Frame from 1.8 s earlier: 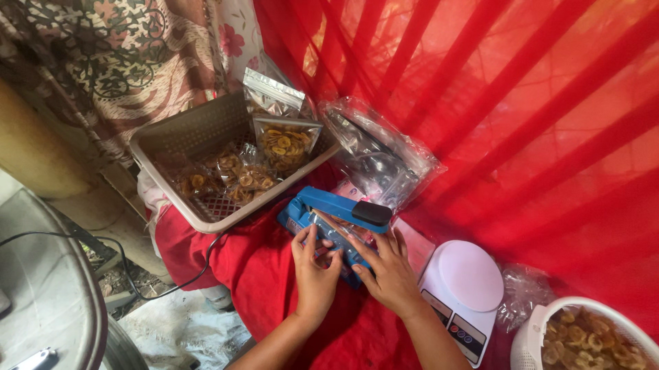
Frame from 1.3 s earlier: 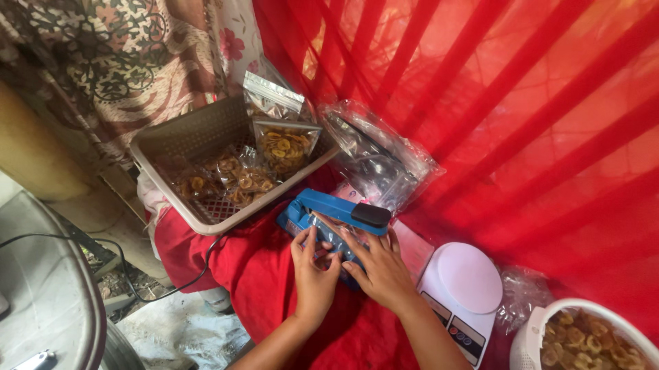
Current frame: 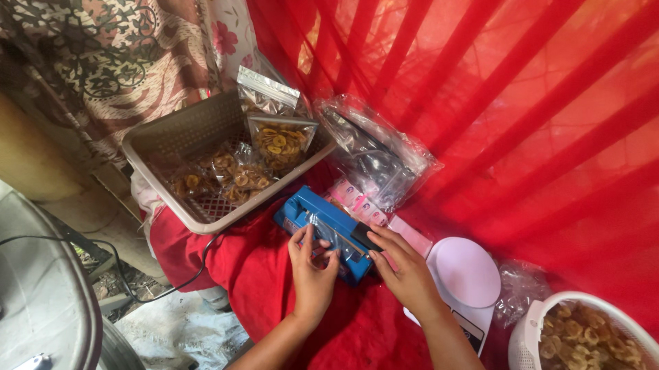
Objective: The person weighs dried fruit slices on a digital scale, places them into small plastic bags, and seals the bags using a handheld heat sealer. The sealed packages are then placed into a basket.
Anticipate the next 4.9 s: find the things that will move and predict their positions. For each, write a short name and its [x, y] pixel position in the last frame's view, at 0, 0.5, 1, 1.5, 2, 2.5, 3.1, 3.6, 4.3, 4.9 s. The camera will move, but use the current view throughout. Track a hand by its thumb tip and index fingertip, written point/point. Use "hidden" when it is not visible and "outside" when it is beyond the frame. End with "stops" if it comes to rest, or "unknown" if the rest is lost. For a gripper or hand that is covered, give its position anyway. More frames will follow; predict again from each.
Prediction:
small clear bag of dried fruit slices: [325, 248] [326, 249] [325, 250] [327, 250] [328, 248] [324, 250] [323, 251] [325, 251] [328, 252] [408, 257]
left hand: [336, 252]/[313, 222] [339, 249]/[329, 230] [338, 247]/[330, 231] [339, 247]/[323, 223] [340, 245]/[321, 221] [338, 244]/[317, 218] [325, 240]/[326, 243] [333, 237]/[334, 248] [334, 236]/[335, 248] [413, 241]/[416, 249]
right hand: [372, 256]/[370, 233] [371, 256]/[370, 234] [370, 255]/[369, 235] [372, 252]/[371, 230] [370, 232]/[364, 212] [366, 252]/[363, 229] [367, 256]/[366, 237] [366, 256]/[366, 239] [367, 250]/[368, 233] [404, 268]/[412, 240]

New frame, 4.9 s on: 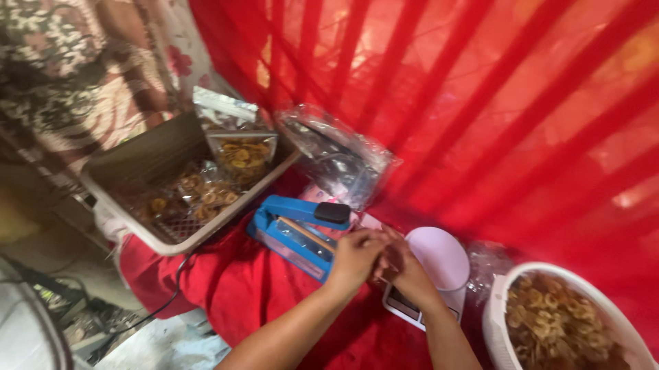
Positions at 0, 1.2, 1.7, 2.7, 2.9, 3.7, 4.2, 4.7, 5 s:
small clear bag of dried fruit slices: [381, 257] [430, 255] [429, 256] [426, 256] [426, 256] [410, 259] [238, 181] stops
left hand: [382, 241]/[386, 248] [428, 246]/[433, 234] [427, 244]/[432, 240] [426, 239]/[433, 241] [427, 241]/[431, 241] [420, 240]/[430, 232] [232, 139]/[214, 122] [398, 267]/[412, 256] [418, 257]/[430, 242]
right hand: [380, 269]/[383, 240] [438, 253]/[431, 242] [438, 252]/[430, 244] [433, 255]/[428, 243] [434, 253]/[427, 244] [426, 268]/[418, 255] [416, 263]/[411, 257] [392, 279]/[389, 269] [388, 274]/[387, 253]

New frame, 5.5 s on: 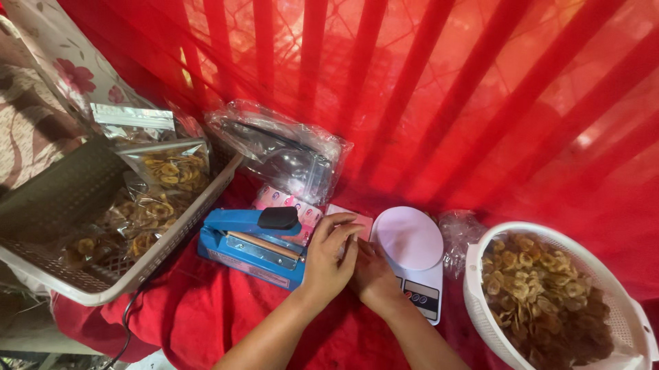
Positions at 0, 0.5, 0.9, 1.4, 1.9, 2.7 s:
small empty clear plastic bag: hidden [380, 235] [390, 218] [429, 228] [430, 234] [426, 229]
left hand: [352, 239]/[360, 226] [351, 220]/[361, 213] [391, 224]/[390, 221] [435, 236]/[424, 225] [432, 222]/[430, 213] [430, 230]/[443, 221]
right hand: [345, 269]/[341, 253] [418, 228]/[411, 224] [443, 218]/[449, 210] [436, 224]/[440, 220] [439, 225]/[440, 217] [516, 272]/[523, 265]

